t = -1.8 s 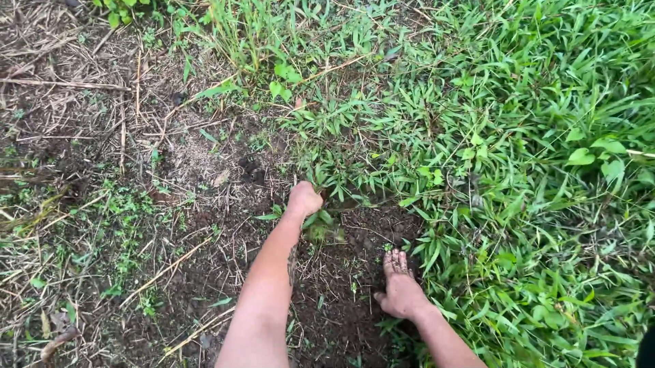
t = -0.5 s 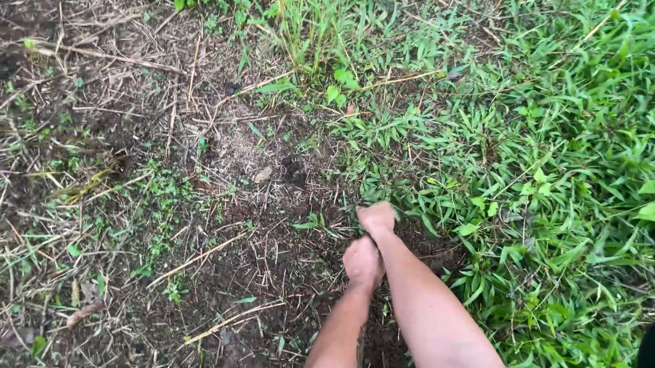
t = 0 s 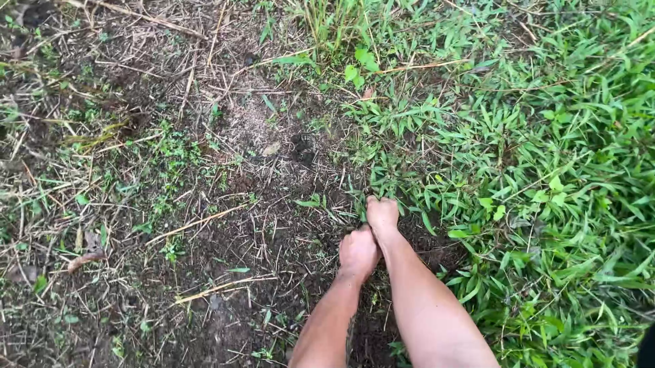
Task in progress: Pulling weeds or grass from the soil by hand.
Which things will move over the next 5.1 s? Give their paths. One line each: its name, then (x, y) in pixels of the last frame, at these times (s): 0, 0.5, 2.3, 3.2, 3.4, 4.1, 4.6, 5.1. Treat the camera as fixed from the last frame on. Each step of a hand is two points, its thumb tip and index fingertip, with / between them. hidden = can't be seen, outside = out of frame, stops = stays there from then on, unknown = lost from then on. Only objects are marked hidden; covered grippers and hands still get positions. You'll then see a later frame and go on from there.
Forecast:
leafy grass tuft: hidden hidden (356, 203) (356, 203) (356, 203) (358, 214) (374, 216) (270, 134)
left hand: (375, 241)/(369, 240) (376, 244)/(370, 243) (354, 222)/(353, 212) (358, 223)/(365, 210) (362, 235)/(372, 220) (361, 241)/(357, 237) (381, 240)/(374, 244) (292, 169)/(300, 183)

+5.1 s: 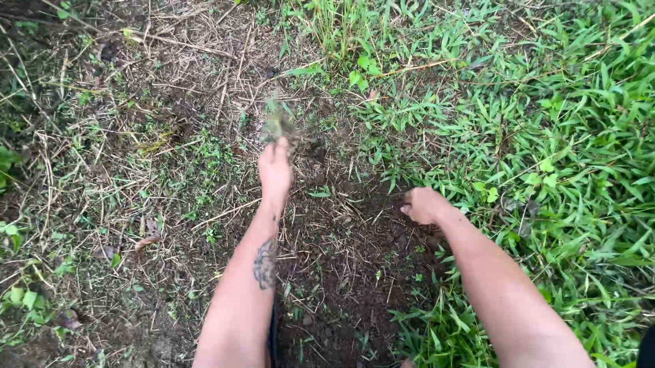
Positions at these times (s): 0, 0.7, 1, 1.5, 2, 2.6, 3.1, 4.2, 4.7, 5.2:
leafy grass tuft: (277, 123) (372, 198) (372, 200) (323, 153) (409, 173) outside hidden hidden hidden hidden
left hand: (288, 146)/(297, 159) (349, 207)/(348, 202) (354, 209)/(351, 211) (337, 173)/(341, 181) (415, 194)/(409, 180) (518, 211)/(522, 183) (358, 153)/(359, 138) (297, 180)/(295, 167) (292, 185)/(289, 173) (285, 186)/(283, 173)
right hand: (404, 209)/(407, 200) (410, 211)/(417, 207) (408, 213)/(414, 206) (414, 213)/(419, 207) (413, 189)/(411, 185) outside (564, 179)/(563, 179) (378, 164)/(375, 157) (360, 171)/(361, 164) (363, 173)/(373, 172)

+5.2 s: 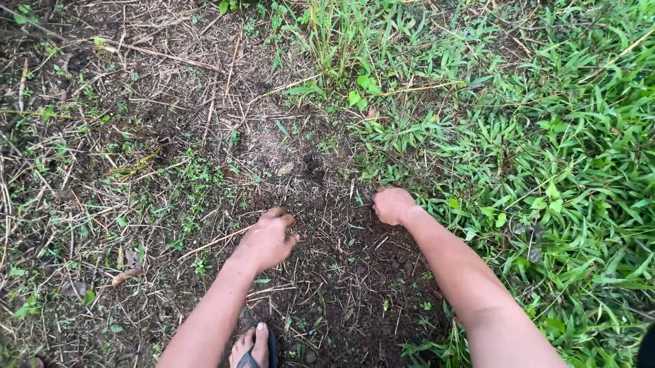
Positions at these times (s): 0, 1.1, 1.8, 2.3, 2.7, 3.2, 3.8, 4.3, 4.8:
bunch of long-stemmed grass: (384, 174) (387, 180) (379, 152) (356, 160) (371, 166) (369, 170) (407, 174) (542, 247) hidden
left hand: (296, 238)/(291, 221) (298, 243)/(296, 227) (395, 153)/(397, 152) (362, 169)/(363, 163) (363, 173)/(361, 175) (364, 174)/(362, 171) (413, 207)/(412, 202) (515, 264)/(504, 194) (384, 148)/(380, 146)
right hand: (375, 210)/(385, 208) (371, 216)/(382, 222) (369, 231)/(376, 232) (390, 141)/(389, 141) (362, 152)/(375, 159) (365, 155)/(371, 159) (412, 175)/(421, 184) (550, 228)/(549, 226) outside

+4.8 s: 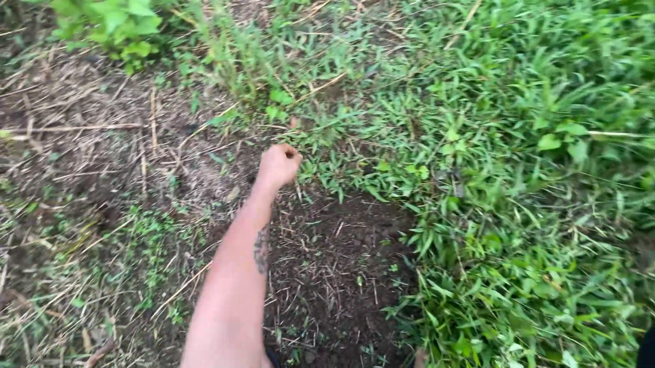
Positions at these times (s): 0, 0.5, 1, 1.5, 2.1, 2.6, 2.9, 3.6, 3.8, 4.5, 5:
handful of grass with muddy roots: (319, 176) (319, 176) (322, 182) (315, 188) (321, 115) (259, 191) (254, 222) (244, 252) (242, 243) (278, 214) (277, 213)
left hand: (301, 158)/(298, 158) (320, 209)/(327, 196) (318, 186)/(317, 193) (310, 194)/(318, 199) (314, 128)/(322, 134) (257, 199)/(256, 203) (260, 214)/(249, 220) (251, 241)/(242, 247) (256, 222)/(251, 227) (288, 208)/(287, 205) (289, 205)/(287, 207)
right hand: (594, 169)/(600, 151) (384, 202)/(382, 183) (341, 213)/(343, 210) (316, 188)/(315, 196) (333, 118)/(324, 126) (332, 198)/(323, 181) (325, 201)/(325, 184) (299, 199)/(305, 200) (302, 196)/(305, 201) (323, 239)/(327, 233) (324, 237)/(325, 231)

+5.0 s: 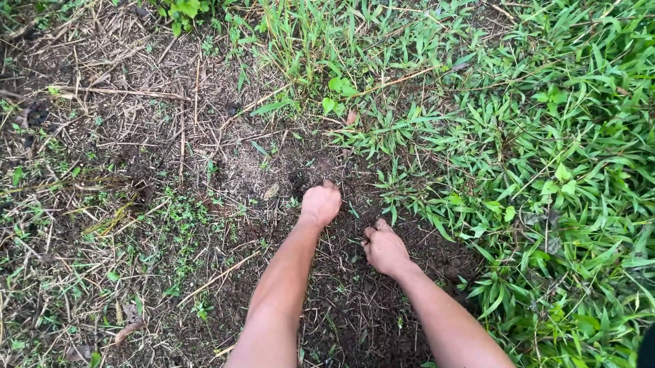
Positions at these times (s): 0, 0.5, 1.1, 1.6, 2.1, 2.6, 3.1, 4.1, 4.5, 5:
handful of grass with muddy roots: (319, 208) (290, 215) (315, 187) (327, 190) (326, 204) (361, 221) (425, 220) hidden hidden hidden
left hand: (332, 197)/(330, 197) (294, 189)/(285, 193) (332, 185)/(321, 179) (337, 186)/(336, 187) (343, 198)/(340, 200) (359, 193)/(363, 194) (407, 197)/(411, 196) (446, 234)/(438, 215) (348, 202)/(350, 192) (348, 185)/(354, 160)
right hand: (366, 244)/(368, 237) (366, 237)/(368, 234) (367, 235)/(367, 224) (368, 234)/(368, 223) (369, 233)/(366, 220) (370, 191)/(366, 188) (436, 206)/(443, 190) outside (468, 294)/(465, 269) (432, 352)/(438, 344)

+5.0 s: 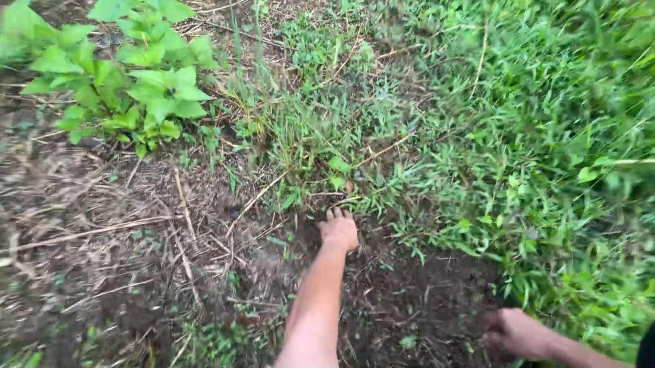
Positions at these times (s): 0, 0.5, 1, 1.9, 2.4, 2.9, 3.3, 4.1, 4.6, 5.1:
grass clump with root ball: (418, 235) (418, 235) (418, 235) (422, 212) (438, 200) (453, 186) (461, 208) (536, 164) outside hidden
left hand: (348, 231)/(342, 208) (318, 246)/(318, 229) (304, 267)/(305, 255) (367, 259)/(361, 241) (384, 244)/(374, 227) (359, 250)/(348, 235) (421, 239)/(419, 238) (451, 226)/(446, 216) (439, 219)/(432, 214) (426, 216)/(422, 217)
right hand: (481, 335)/(480, 327) (403, 283)/(389, 267) (408, 240)/(393, 221) (414, 235)/(420, 234) (433, 210)/(438, 215) (469, 170)/(476, 175) (471, 197)/(472, 197) (539, 163)/(533, 165) outside (450, 209)/(443, 219)

